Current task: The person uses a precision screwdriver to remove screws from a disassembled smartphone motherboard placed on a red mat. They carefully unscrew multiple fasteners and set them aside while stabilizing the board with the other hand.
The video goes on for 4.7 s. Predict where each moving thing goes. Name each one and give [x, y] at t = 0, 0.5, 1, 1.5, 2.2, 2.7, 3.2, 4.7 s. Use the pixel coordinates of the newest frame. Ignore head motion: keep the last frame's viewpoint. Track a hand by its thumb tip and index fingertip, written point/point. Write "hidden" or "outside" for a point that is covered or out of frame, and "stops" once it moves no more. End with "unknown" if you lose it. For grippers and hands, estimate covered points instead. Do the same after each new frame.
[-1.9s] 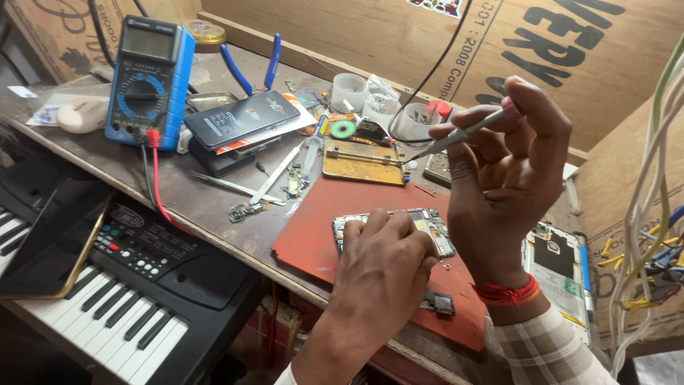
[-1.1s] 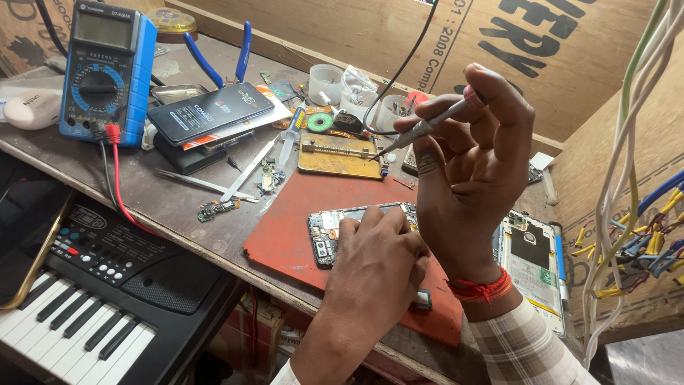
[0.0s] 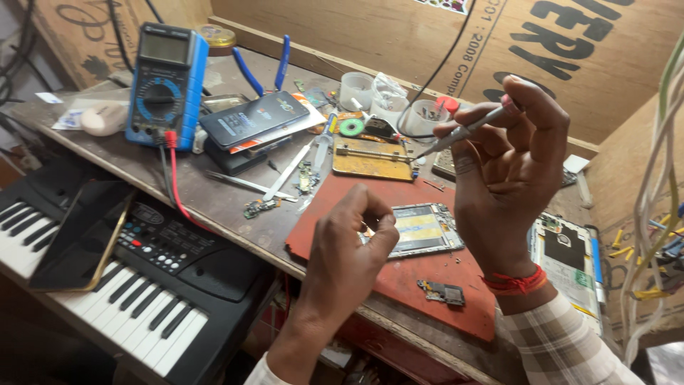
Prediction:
gray precision screwdriver with pink cap: [462, 133] [509, 143] [528, 134] [536, 132] [543, 131] [542, 130] [545, 128] [470, 162]
left hand: [393, 221]/[383, 221] [393, 232]/[387, 200] [418, 220]/[419, 181] [412, 217]/[421, 219] [425, 215]/[439, 210] [428, 215]/[441, 216] [425, 211]/[434, 211] [420, 205]/[430, 196]
right hand: [466, 136]/[515, 93] [507, 145]/[560, 104] [526, 133]/[578, 92] [531, 132]/[583, 92] [537, 131]/[591, 84] [534, 131]/[590, 82] [535, 129]/[591, 80] [468, 171]/[478, 120]

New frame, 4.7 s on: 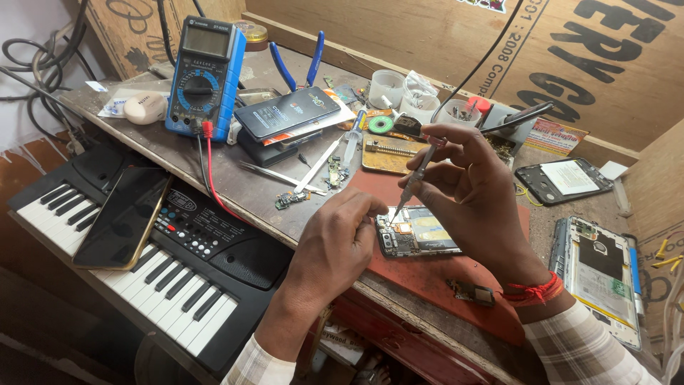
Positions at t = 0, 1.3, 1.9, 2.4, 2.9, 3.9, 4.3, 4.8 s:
gray precision screwdriver with pink cap: [416, 179] [403, 173] [406, 170] [412, 167] [411, 165] [419, 164] stops
left hand: [366, 220]/[378, 211] [365, 216]/[377, 200] [373, 207]/[382, 188] [377, 203]/[387, 182] [378, 201]/[388, 180] [374, 203]/[384, 168] stops
right hand: [414, 188]/[425, 135] [403, 187]/[407, 126] [404, 180]/[408, 124] [402, 180]/[408, 126] [408, 178]/[412, 125] [413, 176]/[425, 126] [413, 173]/[428, 133] [399, 180]/[422, 127]

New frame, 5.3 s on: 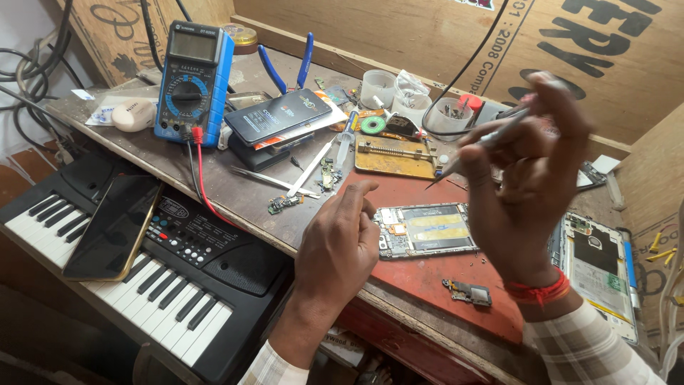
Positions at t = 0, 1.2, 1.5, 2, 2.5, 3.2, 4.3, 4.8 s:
gray precision screwdriver with pink cap: [481, 145] [521, 122] [519, 120] [529, 116] [528, 120] [537, 119] [532, 120] [528, 119]
left hand: [363, 216]/[371, 184] [473, 255]/[469, 247] [474, 254]/[472, 243] [438, 221]/[430, 215] [427, 235]/[419, 229] [434, 231]/[428, 230] stops
right hand: [462, 139]/[531, 89] [493, 126]/[582, 82] [494, 125]/[583, 80] [505, 121]/[599, 79] [503, 126]/[595, 81] [511, 124]/[599, 78] [508, 122]/[592, 79] [504, 124]/[588, 79]

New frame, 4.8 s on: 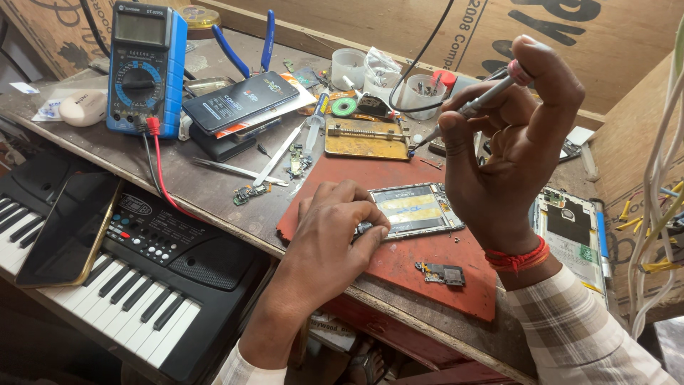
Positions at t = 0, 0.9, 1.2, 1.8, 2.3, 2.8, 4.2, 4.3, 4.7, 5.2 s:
gray precision screwdriver with pink cap: [466, 110] [465, 107] [466, 106] [417, 158] [403, 168] [401, 167] [380, 173] [382, 174] [377, 179] [367, 179]
left hand: [386, 232]/[382, 229] [385, 231]/[384, 225] [384, 232]/[385, 227] [367, 206]/[363, 200] [359, 196]/[362, 177] [359, 197]/[362, 176] [335, 192]/[337, 172] [332, 195]/[336, 174] [328, 197]/[334, 175] [325, 197]/[330, 175]
right hand: [444, 116]/[521, 64] [443, 114]/[517, 61] [442, 114]/[515, 61] [412, 163]/[416, 104] [400, 180]/[402, 120] [398, 178]/[398, 119] [372, 181]/[376, 152] [373, 180]/[381, 150] [373, 189]/[373, 156] [372, 195]/[366, 154]

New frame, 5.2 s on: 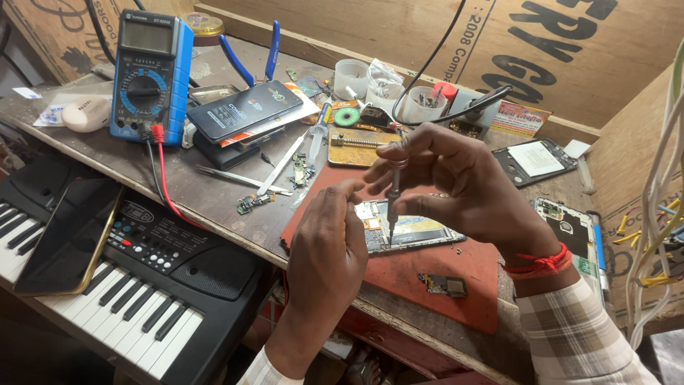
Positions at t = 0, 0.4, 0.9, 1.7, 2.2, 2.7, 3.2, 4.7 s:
gray precision screwdriver with pink cap: [394, 190] [401, 190] [399, 189] [401, 187] [391, 193] [390, 191] [390, 187] [405, 174]
left hand: [350, 206]/[356, 185] [350, 208]/[356, 186] [349, 206]/[355, 185] [350, 207]/[356, 186] [349, 204]/[355, 185] [381, 248]/[376, 224] [390, 252]/[379, 222] [383, 251]/[372, 213]
right hand: [399, 205]/[394, 166] [397, 200]/[394, 162] [398, 201]/[392, 164] [385, 200]/[406, 166] [393, 206]/[381, 167] [391, 204]/[380, 157] [387, 202]/[378, 152] [394, 182]/[392, 129]

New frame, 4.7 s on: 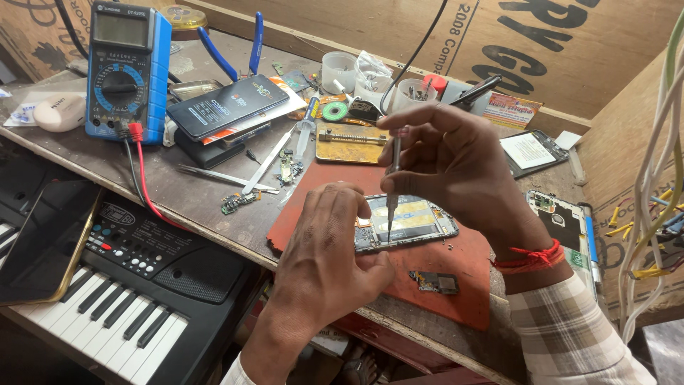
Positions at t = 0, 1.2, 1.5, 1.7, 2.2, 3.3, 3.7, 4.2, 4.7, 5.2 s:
gray precision screwdriver with pink cap: [394, 173] [410, 142] [413, 140] [411, 141] [415, 139] [428, 131] [430, 130] [430, 136] [433, 137] [437, 137]
left hand: [375, 252]/[363, 213] [360, 213]/[357, 208] [363, 212]/[360, 205] [363, 212]/[359, 206] [365, 207]/[365, 199] [374, 211]/[373, 205] [387, 221]/[382, 215] [396, 219]/[384, 217] [385, 206]/[375, 206] [382, 201]/[369, 207]
right hand: [383, 181]/[380, 127] [394, 143]/[420, 87] [396, 144]/[422, 87] [396, 144]/[422, 86] [401, 139]/[431, 89] [408, 126]/[441, 77] [413, 130]/[443, 86] [415, 138]/[445, 94] [416, 138]/[450, 93] [416, 134]/[449, 85]

